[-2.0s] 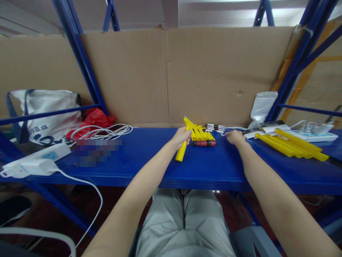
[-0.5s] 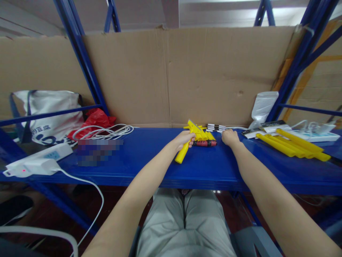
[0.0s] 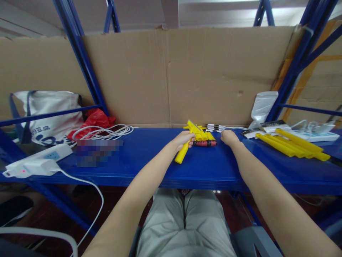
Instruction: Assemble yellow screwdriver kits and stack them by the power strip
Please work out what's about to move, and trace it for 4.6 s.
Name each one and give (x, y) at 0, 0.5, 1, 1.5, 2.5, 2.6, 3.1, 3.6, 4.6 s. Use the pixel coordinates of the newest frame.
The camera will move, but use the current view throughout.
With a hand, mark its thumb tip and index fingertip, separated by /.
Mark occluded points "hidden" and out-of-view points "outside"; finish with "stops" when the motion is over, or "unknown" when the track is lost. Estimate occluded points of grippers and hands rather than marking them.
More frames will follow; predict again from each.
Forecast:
red and black screwdriver: (202, 143) (202, 143) (202, 143) (202, 143) (202, 143) (202, 143) (202, 143) (202, 137) (216, 122)
right hand: (223, 136)/(222, 135) (211, 128)/(210, 126) (200, 130)/(199, 128) (200, 130)/(199, 129) (203, 128)/(203, 127) (204, 132)/(204, 134) (210, 148)/(212, 145) (208, 135)/(212, 137) (229, 108)/(229, 115)

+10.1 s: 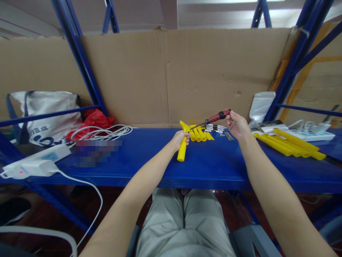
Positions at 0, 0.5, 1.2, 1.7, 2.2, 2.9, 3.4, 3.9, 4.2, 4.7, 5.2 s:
red and black screwdriver: (214, 119) (215, 120) (215, 120) (213, 119) (214, 120) (215, 120) (215, 120) (217, 120) (217, 124) (207, 130) (200, 141)
right hand: (227, 108)/(230, 113) (229, 107)/(228, 113) (228, 107)/(232, 117) (227, 107)/(230, 116) (228, 107)/(229, 114) (227, 108)/(232, 116) (229, 107)/(235, 117) (231, 108)/(236, 116) (230, 112)/(236, 117) (217, 120)/(222, 121) (210, 137)/(212, 140)

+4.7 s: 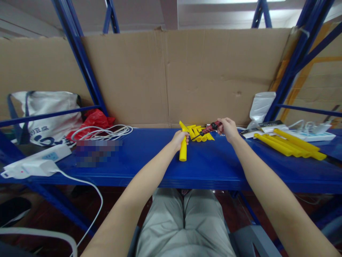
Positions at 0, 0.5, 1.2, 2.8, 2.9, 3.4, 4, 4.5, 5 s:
yellow T-shaped plastic scraper: (184, 141) (185, 141) (188, 142) (190, 141) (190, 140) (193, 136) stops
red and black screwdriver: (207, 130) (201, 141) stops
thin metal scraper blade: hidden hidden hidden hidden (213, 128) (203, 128) (202, 127) (201, 126) hidden
left hand: (189, 135)/(187, 132) (190, 135)/(189, 132) (194, 140)/(202, 131) (195, 140)/(201, 132) (195, 140)/(201, 132) (195, 141)/(202, 131) (194, 141)/(203, 131) (195, 141)/(203, 133) (193, 138)/(199, 129)
right hand: (217, 120)/(222, 121) (210, 137)/(212, 140) (227, 137)/(223, 133) unknown

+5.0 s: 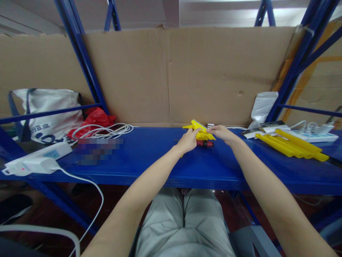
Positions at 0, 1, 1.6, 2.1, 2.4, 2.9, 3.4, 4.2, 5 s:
yellow T-shaped plastic scraper: (193, 133) (194, 134) (190, 138) (193, 141) stops
left hand: (194, 138)/(200, 129) (191, 141)/(201, 129) (195, 137)/(192, 122) (199, 140)/(197, 126) (199, 140)/(196, 126) (200, 141)/(198, 127) (201, 142)/(199, 127) (201, 141)/(200, 127) (202, 140)/(202, 126)
right hand: (205, 131)/(206, 133) (204, 129)/(206, 132) (228, 135)/(225, 134) (227, 137)/(224, 134) (226, 137)/(223, 137) (226, 137)/(223, 136) (212, 127)/(210, 128) (204, 128)/(204, 129) (202, 126)/(203, 127)

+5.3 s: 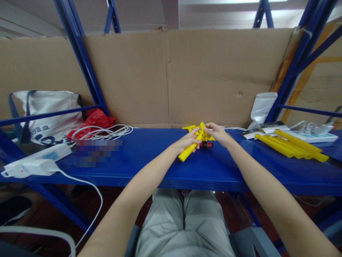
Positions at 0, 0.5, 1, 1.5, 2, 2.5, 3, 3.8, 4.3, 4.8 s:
yellow T-shaped plastic scraper: (194, 143) (191, 139) (189, 138) (188, 137) (188, 138) (189, 139) (191, 141) stops
red and black screwdriver: (203, 144) (203, 144) (199, 144) (198, 134) (217, 127) (224, 122) (224, 122) (224, 122) (224, 123) (220, 120)
left hand: (201, 142)/(202, 127) (198, 136)/(194, 122) (193, 133)/(188, 121) (193, 132)/(188, 120) (192, 134)/(189, 123) (195, 134)/(191, 125) (199, 139)/(199, 128) (198, 139)/(199, 130) (199, 139)/(198, 129) (198, 139)/(195, 128)
right hand: (202, 128)/(204, 129) (201, 132)/(202, 127) (203, 148)/(201, 144) (201, 128)/(206, 131) (226, 109)/(228, 117) (243, 108)/(243, 118) (242, 108)/(242, 118) (242, 109)/(241, 118) (242, 109)/(243, 119) (237, 107)/(238, 116)

